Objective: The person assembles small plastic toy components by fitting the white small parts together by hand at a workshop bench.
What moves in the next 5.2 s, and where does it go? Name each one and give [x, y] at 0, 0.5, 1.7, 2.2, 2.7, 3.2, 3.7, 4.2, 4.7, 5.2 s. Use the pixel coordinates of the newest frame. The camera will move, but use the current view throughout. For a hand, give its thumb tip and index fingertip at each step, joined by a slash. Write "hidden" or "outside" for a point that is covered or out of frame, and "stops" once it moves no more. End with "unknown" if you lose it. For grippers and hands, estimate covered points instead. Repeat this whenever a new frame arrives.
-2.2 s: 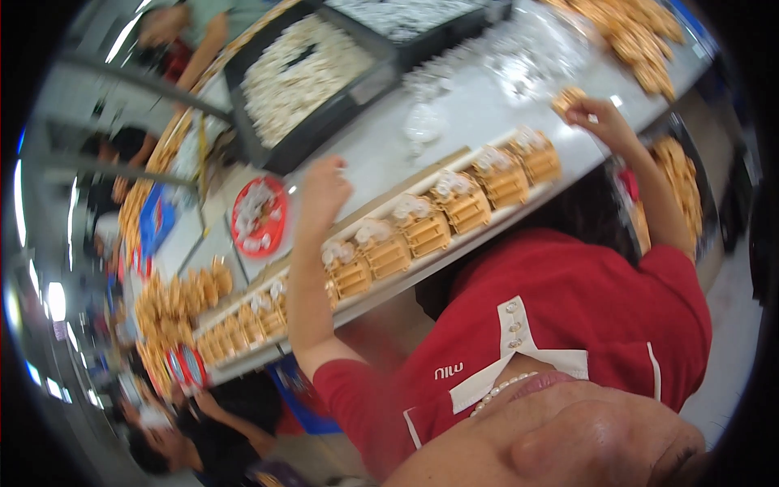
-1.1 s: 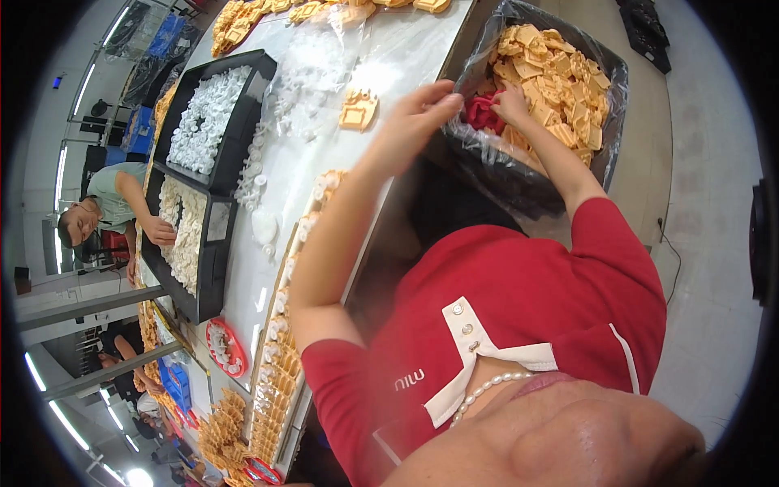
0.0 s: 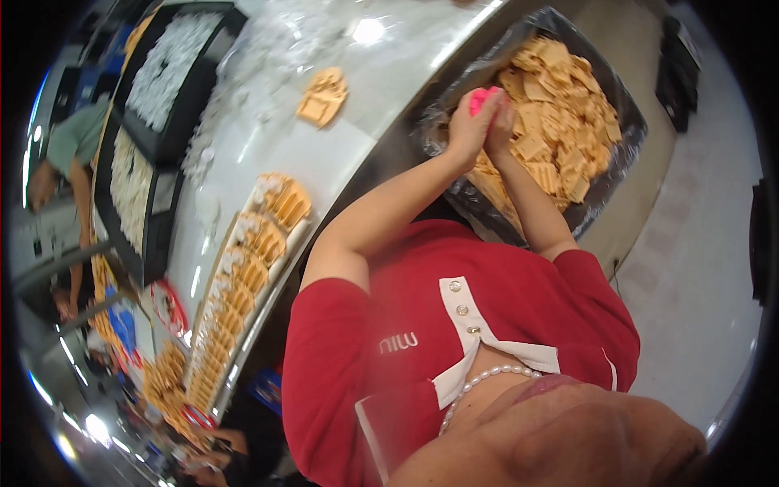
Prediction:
pink cloth: [482, 100] [475, 106] [262, 317] [247, 276] [265, 245] [264, 181] [293, 157] [288, 169] [274, 207] [280, 190]
tan plastic gearbox cover: [323, 97] [323, 97] [323, 97] [323, 97] [323, 97] [313, 96] [335, 89] [315, 89] [325, 110] [318, 114]
tan housing with white gears: [284, 201] [284, 201] [284, 201] [291, 179] [316, 168] [306, 181] [306, 179] [307, 173] [311, 167] [332, 166]
left hand: [492, 95]/[488, 93] [478, 92]/[466, 103] [229, 327]/[212, 300] [209, 287]/[190, 265] [219, 227]/[242, 204] [211, 231]/[231, 207] [212, 225]/[234, 203] [213, 220]/[235, 197] [216, 210]/[235, 185] [248, 202]/[256, 182]
right hand: [501, 94]/[485, 97] [494, 85]/[480, 90] [263, 252]/[267, 240] [253, 230]/[263, 227] [268, 188]/[287, 177] [270, 154]/[262, 100] [307, 113]/[302, 92] [277, 133]/[295, 86] [292, 138]/[295, 137] [296, 127]/[303, 127]

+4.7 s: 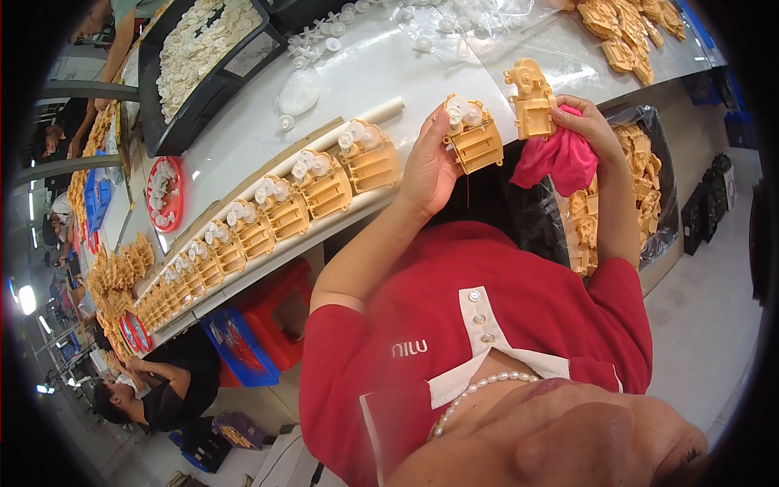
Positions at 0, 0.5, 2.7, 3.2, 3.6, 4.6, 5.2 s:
pink cloth: [557, 159] [558, 148] [542, 125] [542, 124] [544, 122] [536, 122] [537, 118]
tan plastic gearbox cover: [531, 99] [528, 97] [520, 71] stops
tan housing with white gears: [472, 134] [508, 144] [519, 139] [520, 136] [526, 134] [510, 129] [514, 122]
left hand: [436, 111]/[461, 102] [472, 129]/[480, 116] [498, 125]/[506, 112] [500, 119]/[505, 108] [502, 120]/[507, 107] [486, 117]/[494, 101] [492, 111]/[499, 98]
right hand: [551, 109]/[543, 108] [552, 102]/[547, 105] [515, 124]/[511, 113] [510, 123]/[517, 112] [515, 120]/[513, 108] [509, 120]/[501, 99] [510, 114]/[499, 95]

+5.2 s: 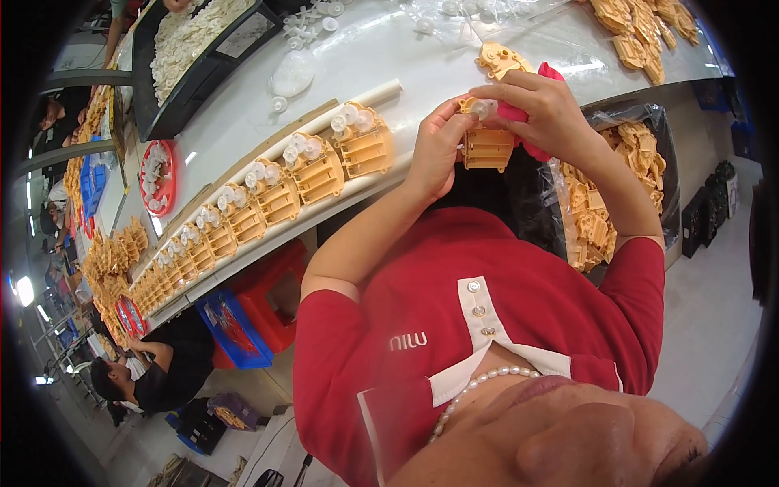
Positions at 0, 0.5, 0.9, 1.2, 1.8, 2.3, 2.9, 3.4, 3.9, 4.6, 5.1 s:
pink cloth: [526, 123] [569, 123] [564, 125] [573, 131] [554, 166] [563, 163] [579, 146] [554, 137] [558, 139] [592, 121] [568, 173]
tan plastic gearbox cover: [503, 61] [503, 61] [527, 68] [549, 72] [527, 112] [532, 108] [588, 125] [568, 127] [566, 130] [559, 130] [551, 97]
tan housing with white gears: [487, 138] [486, 122] [488, 114] [481, 112] [515, 123] [515, 119] [561, 136] [550, 136] [549, 139] [535, 130] [540, 105]
left hand: [473, 113]/[483, 96] [458, 102]/[472, 87] [448, 88]/[474, 81] [439, 85]/[469, 79] [506, 99]/[498, 84] [517, 106]/[501, 76] [563, 152]/[554, 110] [557, 157]/[547, 112] [560, 166]/[546, 109] [533, 103]/[532, 76] [479, 57]/[513, 56]
right hand: [494, 116]/[481, 94] [549, 86]/[550, 67] [533, 84]/[546, 58] [566, 84]/[561, 86] [540, 128]/[538, 132] [551, 122]/[553, 117] [601, 139]/[571, 98] [579, 98]/[562, 103] [613, 129]/[562, 90] [628, 60]/[612, 72] [548, 139]/[551, 119]

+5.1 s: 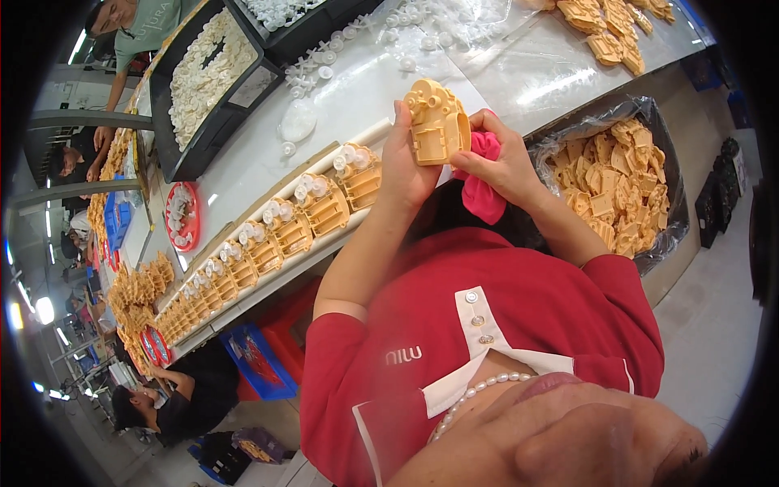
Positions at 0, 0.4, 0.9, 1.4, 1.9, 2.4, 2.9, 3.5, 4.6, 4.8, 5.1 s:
pink cloth: [482, 180] [496, 155] [502, 131] [559, 127] [547, 163] [558, 169] [549, 167] [535, 173] [550, 151] [563, 180] [558, 177]
tan plastic gearbox cover: [435, 122] [438, 124] [467, 132] [510, 119] [509, 121] [529, 128] [513, 138] [493, 137] [527, 148] [530, 136] [538, 131]
tan housing with white gears: [449, 128] [438, 132] [469, 140] [512, 125] [508, 127] [527, 136] [511, 147] [491, 145] [527, 152] [532, 139] [537, 135]
left hand: [391, 103]/[427, 92] [436, 132]/[419, 92] [486, 152]/[452, 109] [501, 122]/[484, 99] [465, 98]/[491, 102] [517, 138]/[500, 104] [503, 156]/[494, 127] [487, 143]/[471, 108] [526, 152]/[509, 120] [517, 120]/[499, 99] [525, 128]/[499, 105]
right hand: [455, 156]/[460, 138] [476, 153]/[476, 122] [508, 136]/[501, 93] [581, 84]/[562, 93] [548, 111]/[526, 120] [541, 160]/[550, 136] [525, 166]/[533, 134] [515, 166]/[521, 140] [533, 168]/[532, 134] [543, 165]/[538, 143] [558, 141]/[552, 140]

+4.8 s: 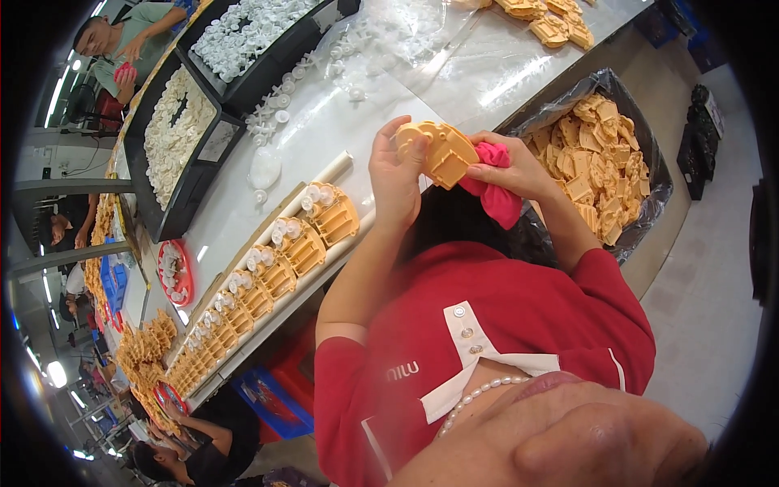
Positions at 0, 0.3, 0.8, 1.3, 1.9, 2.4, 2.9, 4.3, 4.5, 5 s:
pink cloth: [494, 183] [496, 178] [525, 113] [584, 184] [573, 188] [504, 140] [457, 141] [360, 200] [345, 208] [346, 208]
tan plastic gearbox cover: [438, 152] [463, 135] [495, 34] stops
tan housing with white gears: [441, 155] [463, 140] [496, 38] stops
tan housing with white gears: [330, 213] [330, 213] [319, 215] [345, 198] [347, 193] [365, 192] [343, 202] [364, 198] [370, 202] [369, 205]
tan plastic gearbox cover: hidden hidden hidden hidden hidden [476, 119] [394, 104] stops
left hand: [424, 138]/[409, 120] [439, 142]/[417, 123] [309, 220]/[294, 215] [364, 196]/[326, 179] [356, 196]/[335, 178] [351, 199]/[348, 179] [308, 218]/[309, 194] [320, 214]/[320, 195] [330, 214]/[328, 195] [327, 221]/[324, 201]
right hand: [468, 174]/[463, 151] [488, 142]/[484, 142] [528, 73]/[517, 78] [564, 159]/[569, 161] [551, 187]/[549, 176] [497, 115]/[495, 105] [422, 116]/[427, 98] [338, 192]/[319, 175] [334, 215]/[310, 207] [334, 213]/[323, 201]

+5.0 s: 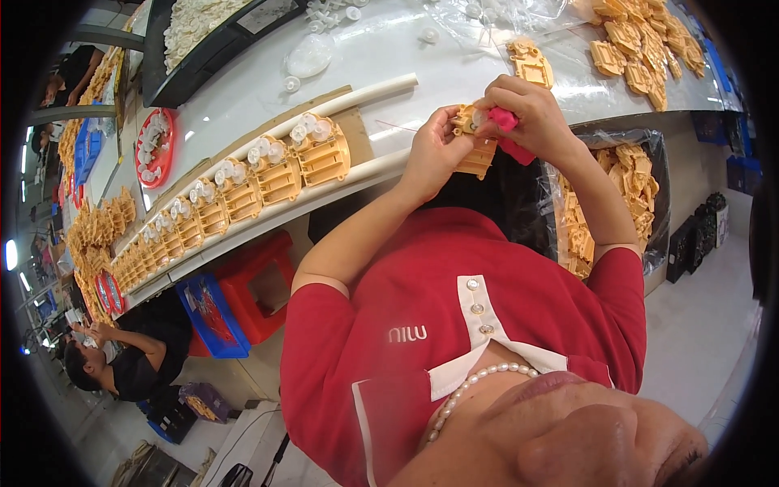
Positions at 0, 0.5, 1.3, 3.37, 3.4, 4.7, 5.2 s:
pink cloth: [510, 133] [508, 145] [515, 148] [517, 146] [518, 146] [520, 146] [508, 146]

